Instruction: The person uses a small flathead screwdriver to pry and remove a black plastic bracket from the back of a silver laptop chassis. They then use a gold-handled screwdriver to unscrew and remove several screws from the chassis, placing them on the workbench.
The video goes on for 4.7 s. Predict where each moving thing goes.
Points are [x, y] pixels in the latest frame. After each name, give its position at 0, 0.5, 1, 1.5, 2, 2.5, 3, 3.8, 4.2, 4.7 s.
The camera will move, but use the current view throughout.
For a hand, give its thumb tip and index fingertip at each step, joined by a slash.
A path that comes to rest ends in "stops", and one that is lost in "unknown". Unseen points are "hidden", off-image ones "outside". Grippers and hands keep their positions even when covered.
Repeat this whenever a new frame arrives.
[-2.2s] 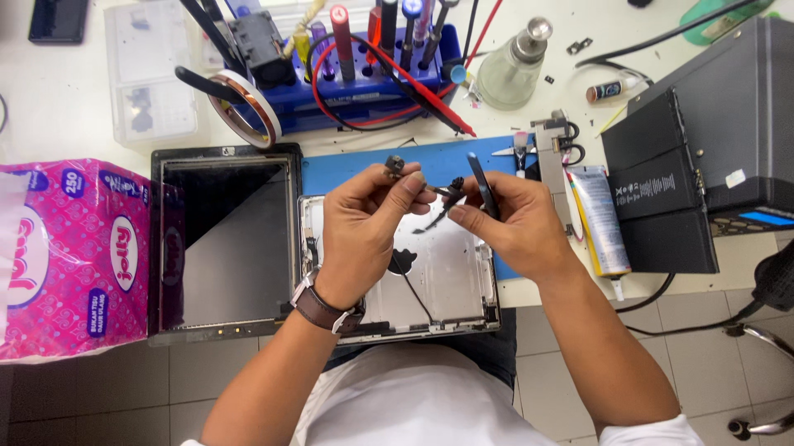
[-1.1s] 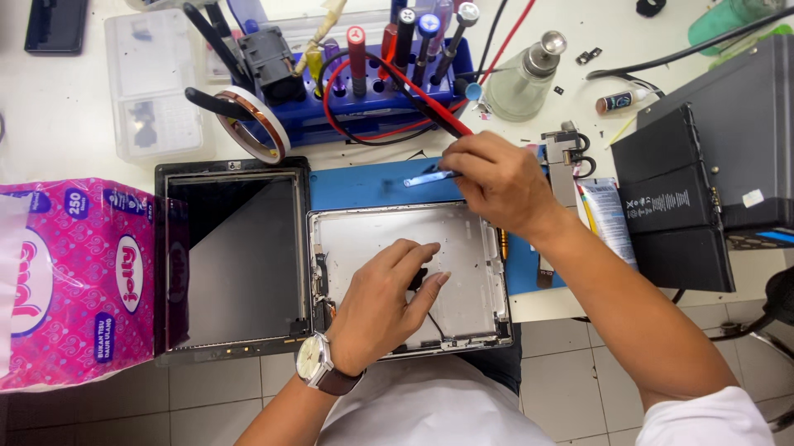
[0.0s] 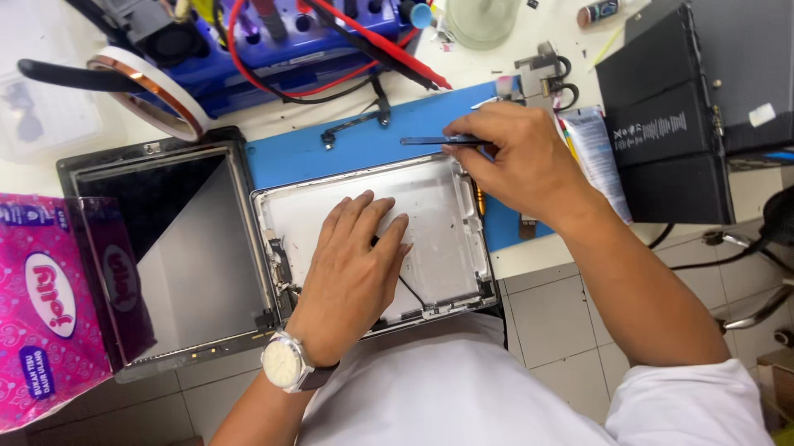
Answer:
blue metal tweezers: [444, 141] [532, 198] [559, 163] [531, 221] [515, 271] [500, 252] [499, 245] [537, 236] stops
left hand: [406, 244]/[403, 219] [448, 247]/[457, 228] [468, 232]/[456, 232] [457, 226]/[453, 228] [418, 273]/[425, 252] [388, 280]/[396, 243] [402, 284]/[393, 285] [466, 302]/[457, 289] [493, 307]/[464, 299] [473, 284]/[465, 283]
right hand: [453, 146]/[443, 136] [508, 197]/[506, 185] [542, 198]/[539, 180] [501, 230]/[514, 222] [490, 286]/[484, 274] [480, 262]/[469, 255] [479, 253]/[470, 251] [518, 236]/[502, 237] [521, 231]/[508, 224] [523, 234]/[512, 230]

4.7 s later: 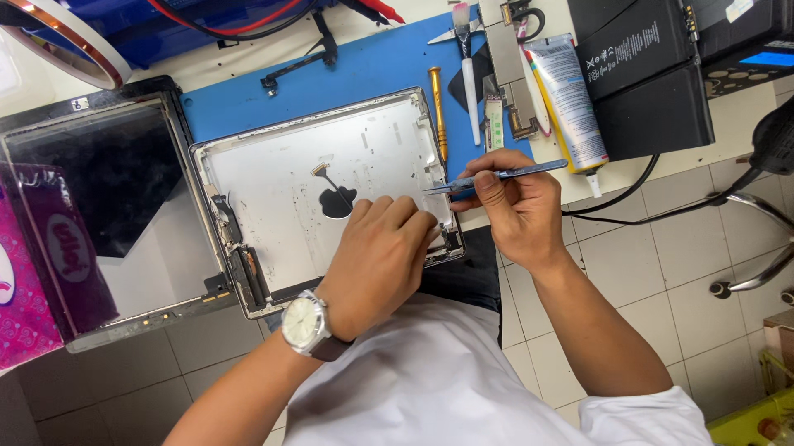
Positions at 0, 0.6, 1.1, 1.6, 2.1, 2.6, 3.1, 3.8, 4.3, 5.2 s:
silver tablet back chassis: [329, 202] [329, 202] [329, 202] [329, 202] [329, 202] [329, 202] [329, 202] [335, 205] [340, 200] [318, 111]
blue metal tweezers: [496, 176] [496, 175] [494, 174] [496, 172] [493, 146] [435, 171] [422, 145] [340, 116] [423, 125] [498, 112]
left hand: [432, 233]/[425, 233] [450, 254]/[443, 256] [440, 241]/[441, 240] [370, 179]/[368, 201] [341, 167]/[349, 156] [342, 117]/[328, 143] [258, 78]/[262, 104] [244, 94]/[224, 94] [161, 132]/[149, 89] [204, 164]/[194, 128]
right hand: [482, 174]/[472, 173] [480, 172]/[470, 171] [479, 170]/[470, 168] [481, 168]/[471, 168] [457, 139]/[442, 142] [417, 169]/[406, 163] [392, 145]/[387, 144] [352, 117]/[343, 105] [399, 114]/[386, 111] [458, 119]/[455, 109]

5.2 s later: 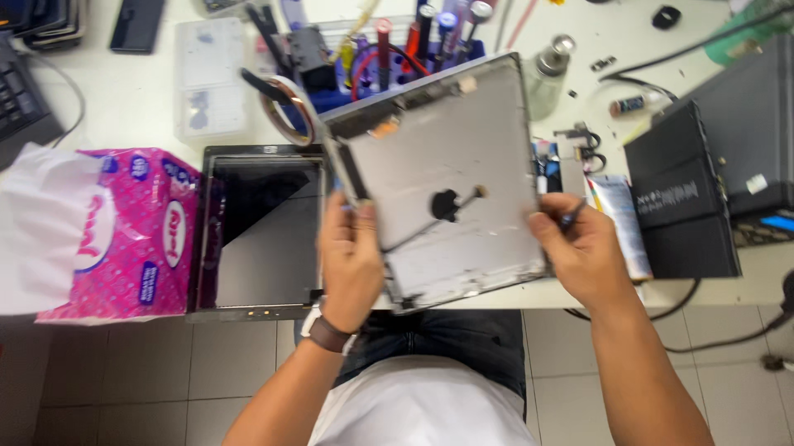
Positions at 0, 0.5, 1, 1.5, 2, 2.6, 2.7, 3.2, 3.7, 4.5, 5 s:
silver tablet back chassis: [437, 188] [414, 215] [446, 253] [446, 279] [441, 270] [440, 267] [441, 265] [439, 253] [439, 253] [439, 253] [432, 255]
blue metal tweezers: [569, 217] [518, 222] [591, 184] [548, 169] [563, 164] [570, 168] [562, 169] [534, 186] [526, 148] [508, 147] [508, 147]
gold-handled screwdriver: [517, 202] [518, 203] [562, 171] [525, 164] [522, 166] [525, 160] [519, 161] [491, 168] [424, 182] [429, 173] [491, 157]
left hand: [363, 204]/[363, 181] [338, 173]/[342, 144] [407, 191]/[417, 171] [441, 207]/[450, 194] [442, 201]/[454, 187] [435, 201]/[434, 178] [433, 200]/[431, 177] [451, 186]/[449, 161] [427, 176]/[433, 178] [439, 174]/[438, 167] [405, 215]/[403, 198]
right hand: [537, 216]/[536, 208] [506, 230]/[516, 211] [571, 206]/[572, 190] [542, 186]/[535, 171] [538, 181]/[534, 160] [528, 176]/[535, 153] [524, 176]/[531, 152] [500, 181]/[493, 167] [529, 163]/[526, 145] [470, 168]/[460, 158] [474, 171]/[489, 120]

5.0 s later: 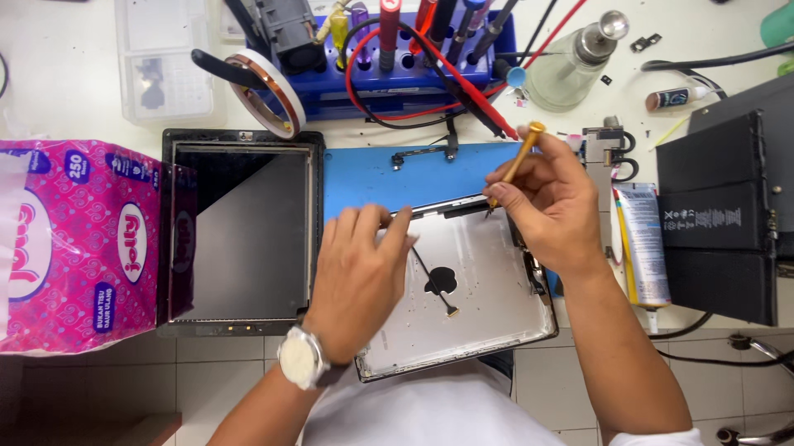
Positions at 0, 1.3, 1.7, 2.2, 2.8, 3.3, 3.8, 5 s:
gold-handled screwdriver: [515, 167] [514, 168] [507, 172] [509, 173] [509, 174] [507, 180] [452, 190] [410, 204]
left hand: [411, 237]/[409, 215] [412, 278]/[384, 236] [411, 278]/[385, 234] [412, 279]/[392, 231] [381, 291]/[387, 254] [352, 281]/[348, 262] [391, 282]/[373, 252] [404, 292]/[389, 258]
right hand: [495, 188]/[519, 127] [494, 178]/[545, 123] [490, 181]/[542, 125] [488, 183]/[543, 126] [488, 183]/[529, 131] [486, 189]/[526, 134] [425, 209]/[477, 127] [392, 216]/[410, 180]

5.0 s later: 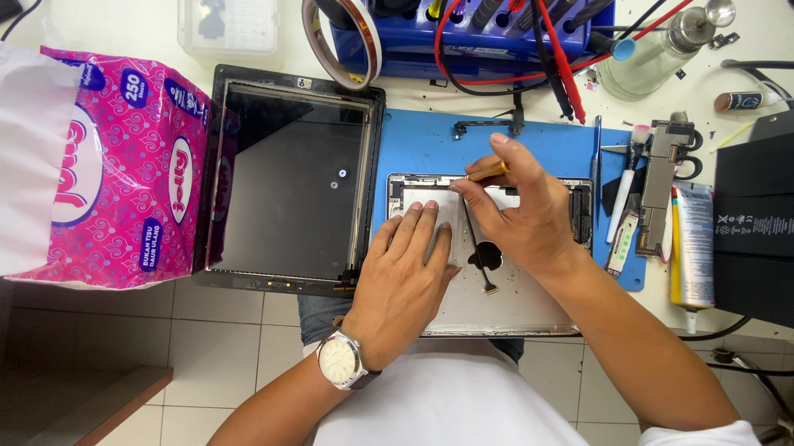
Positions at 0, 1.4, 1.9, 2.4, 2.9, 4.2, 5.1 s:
gold-handled screwdriver: [485, 172] [468, 184] [461, 182] [465, 173] [468, 174] [484, 169] [485, 167]
left hand: [454, 264]/[444, 228] [459, 269]/[448, 231] [445, 254]/[445, 229] [448, 251]/[445, 229] [455, 250]/[444, 228] [435, 236]/[428, 218] [442, 242]/[427, 218]
right hand: [457, 183]/[496, 144] [452, 193]/[447, 172] [455, 181]/[439, 168] [462, 180]/[444, 155] [465, 175]/[453, 136] [467, 179]/[485, 126] [469, 177]/[491, 120]

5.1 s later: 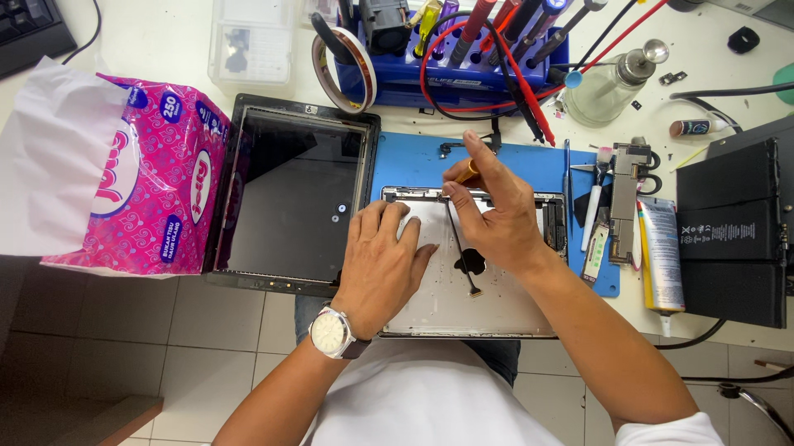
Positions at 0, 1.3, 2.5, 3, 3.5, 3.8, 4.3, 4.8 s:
gold-handled screwdriver: [464, 175] [449, 177] [485, 168] [494, 169] [496, 170] [493, 177] [482, 196] [468, 201]
left hand: [429, 246]/[416, 224] [445, 252]/[431, 224] [431, 230]/[427, 212] [442, 219]/[438, 218] [456, 213]/[451, 207] [436, 241]/[427, 225] [439, 251]/[426, 227] [439, 252]/[427, 229]
right hand: [451, 185]/[466, 134] [439, 191]/[445, 152] [474, 174]/[513, 116] [486, 171]/[522, 119] [485, 171]/[518, 123] [482, 179]/[514, 144] [466, 195]/[489, 185] [457, 203]/[478, 205]

